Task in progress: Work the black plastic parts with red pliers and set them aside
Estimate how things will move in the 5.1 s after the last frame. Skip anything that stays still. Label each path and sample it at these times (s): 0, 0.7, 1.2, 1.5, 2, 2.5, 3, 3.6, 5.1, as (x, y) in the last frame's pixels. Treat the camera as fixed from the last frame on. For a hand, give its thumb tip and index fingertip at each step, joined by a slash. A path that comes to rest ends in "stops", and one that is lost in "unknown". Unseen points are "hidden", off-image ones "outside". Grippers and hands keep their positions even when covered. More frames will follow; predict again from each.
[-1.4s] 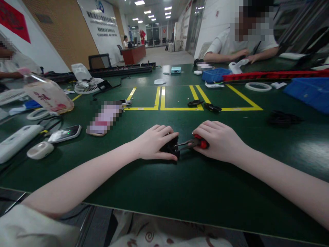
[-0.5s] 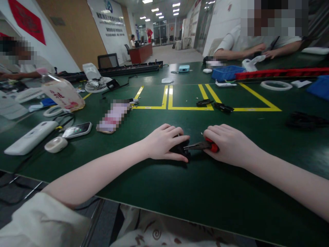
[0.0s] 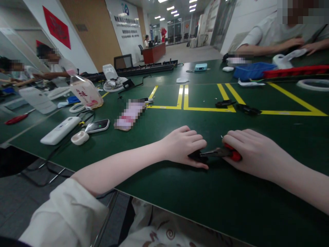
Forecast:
red-handled needle-nose pliers: (228, 152) (228, 150) (229, 148) (229, 148) (231, 142) (231, 135) (236, 138) (246, 143) (242, 131)
black plastic part: (198, 156) (200, 156) (199, 154) (199, 154) (199, 152) (196, 149) (200, 143) (215, 119) (211, 120)
left hand: (208, 168)/(200, 148) (209, 168)/(194, 150) (209, 167)/(194, 149) (209, 168)/(195, 149) (208, 163)/(198, 146) (204, 155)/(200, 142) (206, 150)/(208, 141) (217, 123)/(224, 117) (214, 127)/(221, 116)
right hand: (225, 150)/(224, 147) (225, 149)/(225, 146) (223, 150)/(224, 145) (224, 150)/(224, 145) (222, 146)/(225, 140) (222, 139)/(227, 129) (224, 140)/(226, 129) (259, 155)/(243, 129) (257, 131)/(266, 113)

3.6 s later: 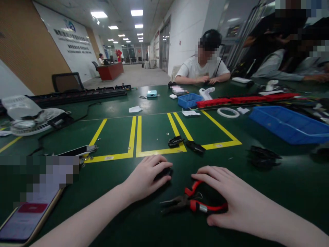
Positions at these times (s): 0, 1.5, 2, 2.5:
red-handled needle-nose pliers: (197, 200) (190, 197) (200, 217) (196, 212)
left hand: (167, 177)/(173, 166) (165, 185)/(170, 165) (182, 218)/(181, 194) (177, 210)/(173, 199)
right hand: (211, 218)/(192, 178) (203, 198)/(205, 168) unknown

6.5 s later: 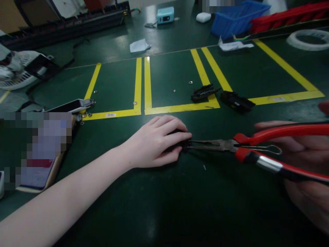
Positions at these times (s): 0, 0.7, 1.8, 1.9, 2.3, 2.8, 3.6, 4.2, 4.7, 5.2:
red-handled needle-nose pliers: hidden (252, 145) (253, 146) (253, 145) (263, 137) (269, 146) (267, 147) (268, 161) (270, 159) (261, 159)
black plastic part: (177, 140) (181, 155) (187, 154) (190, 152) (191, 150) (202, 168) (200, 184) (200, 172) stops
left hand: (180, 147)/(191, 137) (188, 162)/(191, 153) (182, 159)/(190, 152) (182, 158)/(191, 152) (180, 156)/(188, 152) (195, 169)/(195, 168) (205, 195)/(230, 136) (203, 188)/(220, 150) (201, 185)/(216, 152) (201, 184)/(195, 161)

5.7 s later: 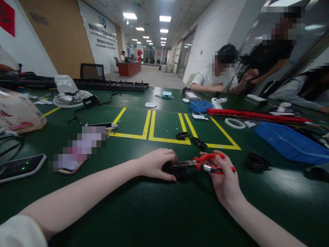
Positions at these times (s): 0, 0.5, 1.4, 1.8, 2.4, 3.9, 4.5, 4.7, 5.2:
red-handled needle-nose pliers: (204, 163) (201, 165) (198, 164) (199, 164) (200, 165) (198, 165) stops
left hand: (175, 181)/(174, 167) (175, 181)/(173, 168) (175, 180)/(172, 168) (176, 180)/(173, 167) (176, 182)/(167, 168) stops
right hand: (216, 153)/(214, 151) (211, 153)/(210, 151) (206, 153)/(208, 151) (206, 153)/(208, 151) (206, 155)/(207, 151) (204, 154)/(204, 150) stops

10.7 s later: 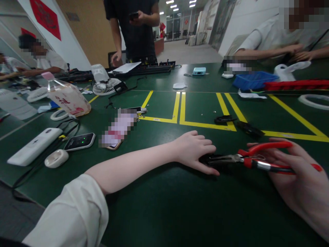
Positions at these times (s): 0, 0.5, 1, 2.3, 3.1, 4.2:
red-handled needle-nose pliers: (257, 159) (285, 158) (298, 157) (231, 159) (229, 173) (223, 173)
black plastic part: (209, 161) (213, 162) (205, 164) (184, 156) (186, 161) (183, 166)
left hand: (217, 177)/(208, 155) (215, 178)/(217, 151) (210, 181)/(221, 157) (191, 170)/(200, 139) (191, 175)/(202, 151) (194, 187)/(183, 160)
right hand: (267, 147)/(266, 143) (308, 145)/(307, 142) (327, 144)/(327, 137) (233, 167)/(234, 149) (230, 179)/(228, 157) (229, 178)/(220, 156)

